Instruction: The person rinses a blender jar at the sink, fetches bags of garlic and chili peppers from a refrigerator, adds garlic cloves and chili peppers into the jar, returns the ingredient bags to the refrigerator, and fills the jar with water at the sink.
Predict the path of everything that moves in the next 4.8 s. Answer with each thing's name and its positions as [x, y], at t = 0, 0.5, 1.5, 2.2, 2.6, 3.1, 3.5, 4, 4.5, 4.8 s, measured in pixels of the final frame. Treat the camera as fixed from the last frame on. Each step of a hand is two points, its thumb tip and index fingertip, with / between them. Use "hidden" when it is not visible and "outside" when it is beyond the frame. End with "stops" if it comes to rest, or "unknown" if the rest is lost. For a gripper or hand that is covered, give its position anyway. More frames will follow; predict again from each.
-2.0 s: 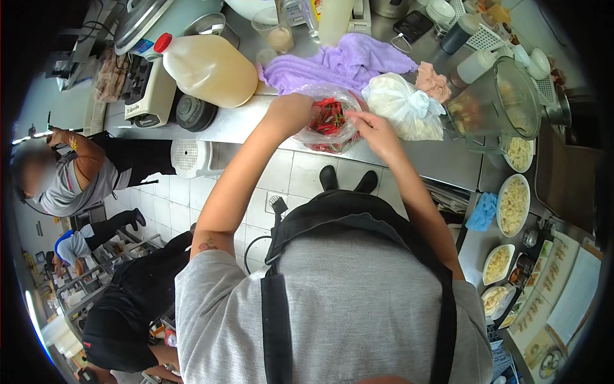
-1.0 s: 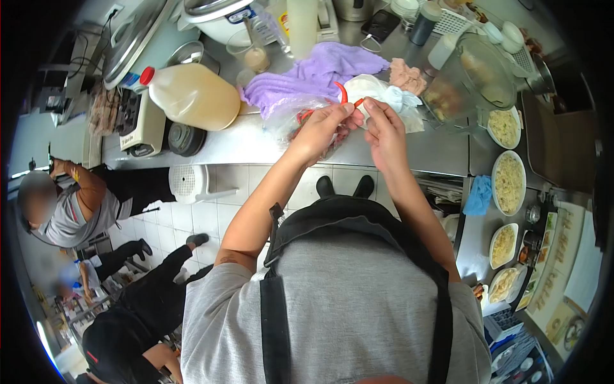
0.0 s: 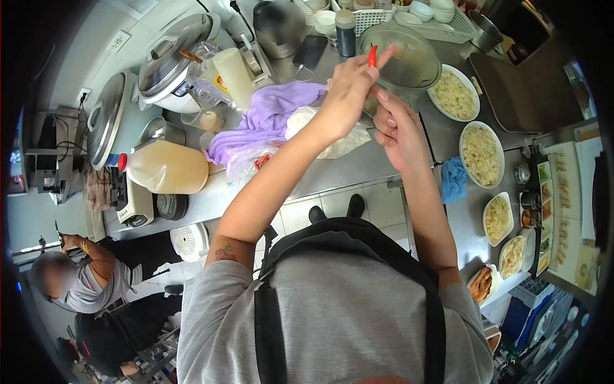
small bunch of red chili peppers: [372, 58] [391, 74] hidden hidden hidden hidden hidden hidden hidden hidden
small bunch of red chili peppers: hidden hidden hidden [257, 168] [258, 164] [281, 156] [278, 146] [299, 131] [366, 119] [418, 55]
green chili stems: hidden hidden [310, 171] [285, 163] [284, 154] hidden hidden hidden hidden [412, 193]
left hand: [372, 68]/[389, 54] [400, 85]/[407, 79] [261, 180]/[256, 176] [262, 175]/[257, 170] [261, 172]/[262, 166] [280, 166]/[286, 163] [272, 146]/[289, 147] [296, 132]/[306, 133] [362, 122]/[364, 113] [414, 51]/[410, 28]
right hand: [385, 94]/[369, 91] [387, 88]/[383, 91] [301, 162]/[298, 165] [263, 168]/[264, 164] [262, 155]/[263, 157] [286, 146]/[285, 152] [317, 129]/[319, 134] [313, 146]/[305, 147] [368, 132]/[368, 138] [417, 172]/[412, 184]

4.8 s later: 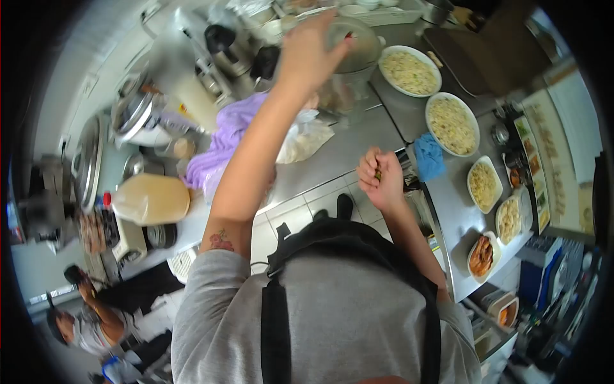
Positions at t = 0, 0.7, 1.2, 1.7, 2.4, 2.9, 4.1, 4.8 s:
left hand: [342, 35]/[334, 15] [504, 229]/[512, 218] [538, 243]/[543, 234] [468, 257]/[478, 249] [232, 199]/[222, 188] [238, 189]/[231, 180] [210, 185]/[211, 179] [207, 202]/[207, 198]
right hand: [379, 153]/[376, 165] [507, 303]/[512, 298] [533, 345]/[527, 341] [546, 277]/[551, 269] [247, 186]/[233, 177] [243, 181]/[225, 171] [223, 190]/[223, 190] [229, 189]/[234, 183]

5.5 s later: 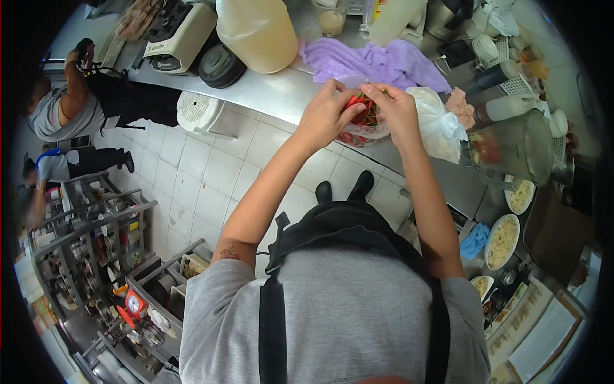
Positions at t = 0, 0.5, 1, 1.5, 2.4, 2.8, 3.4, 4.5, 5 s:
clear plastic bag of red chili peppers: [359, 115] [359, 115] [359, 115] [359, 115] [397, 151] [442, 342] [370, 309] [353, 219] [359, 171]
small bunch of red chili peppers: [354, 101] [420, 125] [547, 164] hidden hidden hidden hidden hidden hidden
green chili stems: hidden [440, 139] [541, 243] hidden hidden hidden hidden hidden hidden
left hand: [362, 107]/[359, 93] [425, 135]/[418, 145] [549, 176]/[533, 175] [435, 74]/[416, 41] [399, 79]/[408, 45] [469, 342]/[472, 312] [377, 276]/[389, 263] [339, 214]/[344, 206] [357, 163]/[364, 158]
right hand: [369, 87]/[364, 88] [432, 130]/[433, 125] [538, 228]/[540, 226] [512, 237]/[508, 235] outside [411, 344]/[469, 318] [399, 355]/[406, 362] [370, 206]/[359, 197] [365, 177]/[370, 166]

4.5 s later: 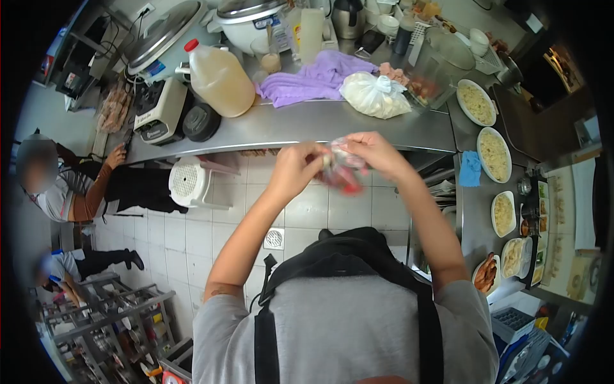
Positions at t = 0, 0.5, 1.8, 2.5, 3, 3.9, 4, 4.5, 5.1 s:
clear plastic bag of red chili peppers: [342, 170] [332, 146] [354, 143] [138, 269] [99, 279] [67, 168] [66, 161] [62, 170] [77, 225]
white plastic bag of garlic cloves: [375, 95] [375, 95] [311, 122] [152, 276] [110, 289] [69, 181] [66, 174] [63, 185] [73, 231]
clear blender jar: [439, 67] [439, 67] [427, 59] [130, 209] [104, 243] [85, 220] [86, 220] [91, 227] [94, 217]
glass refrigerator door: hidden hidden hidden hidden [56, 178] [56, 178] [56, 178] [54, 189] [60, 195]
left hand: [325, 159]/[327, 154] [327, 135]/[331, 132] [331, 115]/[330, 122] [129, 276]/[131, 275] [94, 284]/[95, 285] [52, 172]/[53, 166] [51, 166]/[51, 162] [46, 177]/[47, 173] [69, 219]/[70, 222]
right hand: [345, 142]/[336, 145] [336, 138]/[335, 127] [452, 55]/[460, 77] [121, 210]/[126, 209] [99, 242]/[103, 239] [82, 228]/[85, 230] [82, 229]/[85, 231] [87, 233]/[90, 238] [90, 227]/[93, 228]

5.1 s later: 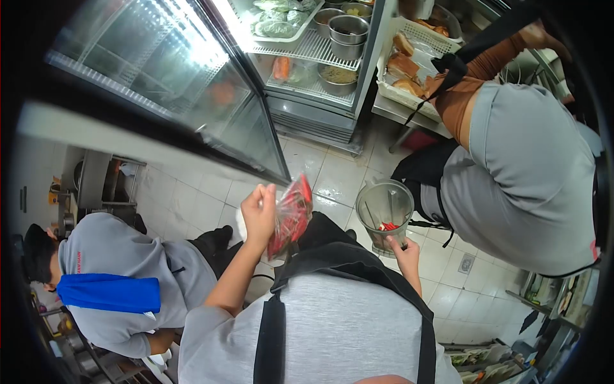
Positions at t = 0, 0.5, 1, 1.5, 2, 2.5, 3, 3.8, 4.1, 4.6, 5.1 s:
clear plastic bag of red chili peppers: [291, 213] [282, 125] [270, 104] [254, 75] outside outside hidden hidden hidden hidden hidden
white plastic bag of garlic cloves: [246, 221] [307, 143] hidden hidden hidden hidden hidden hidden hidden hidden hidden
clear blender jar: [385, 213] [383, 203] [344, 161] [324, 135] [328, 150] [276, 232] [202, 203] [120, 136] [107, 124] [85, 141] [62, 152]
glass refrigerator door: [173, 86] [169, 129] [169, 129] [169, 129] [169, 129] [120, 127] [162, 129] hidden hidden hidden hidden
left hand: [271, 188]/[267, 198] [276, 114]/[281, 109] [271, 42]/[276, 41] [239, 55]/[249, 47] unknown
right hand: [389, 239]/[391, 241] [383, 224]/[386, 229] [341, 177]/[345, 180] [329, 152]/[336, 157] [341, 174]/[348, 178] [296, 235]/[308, 229] [214, 203]/[223, 199] [122, 131]/[126, 129] [107, 121]/[111, 119] [84, 137]/[87, 135] [59, 142]/[61, 141]

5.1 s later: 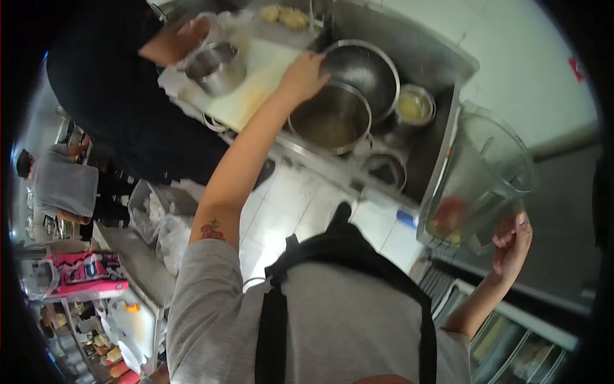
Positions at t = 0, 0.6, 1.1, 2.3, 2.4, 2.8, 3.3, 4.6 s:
clear blender jar: [475, 178] [359, 23] [346, 24] [330, 16] [331, 17] [335, 15] [334, 16] [386, 39]
metal faucet handle: [317, 23] [316, 11] hidden hidden hidden hidden hidden [315, 1]
left hand: [324, 76]/[320, 55] [322, 20]/[323, 14] [339, 8]/[340, 8] [309, 0]/[303, 5] outside/[310, 4] outside/[314, 1] outside/[311, 8] unknown
right hand: [522, 212]/[513, 228] [370, 20]/[380, 34] [350, 24]/[363, 32] [350, 12]/[351, 22] [350, 12]/[353, 21] [350, 11]/[352, 20] [341, 14]/[350, 24] [376, 31]/[396, 44]

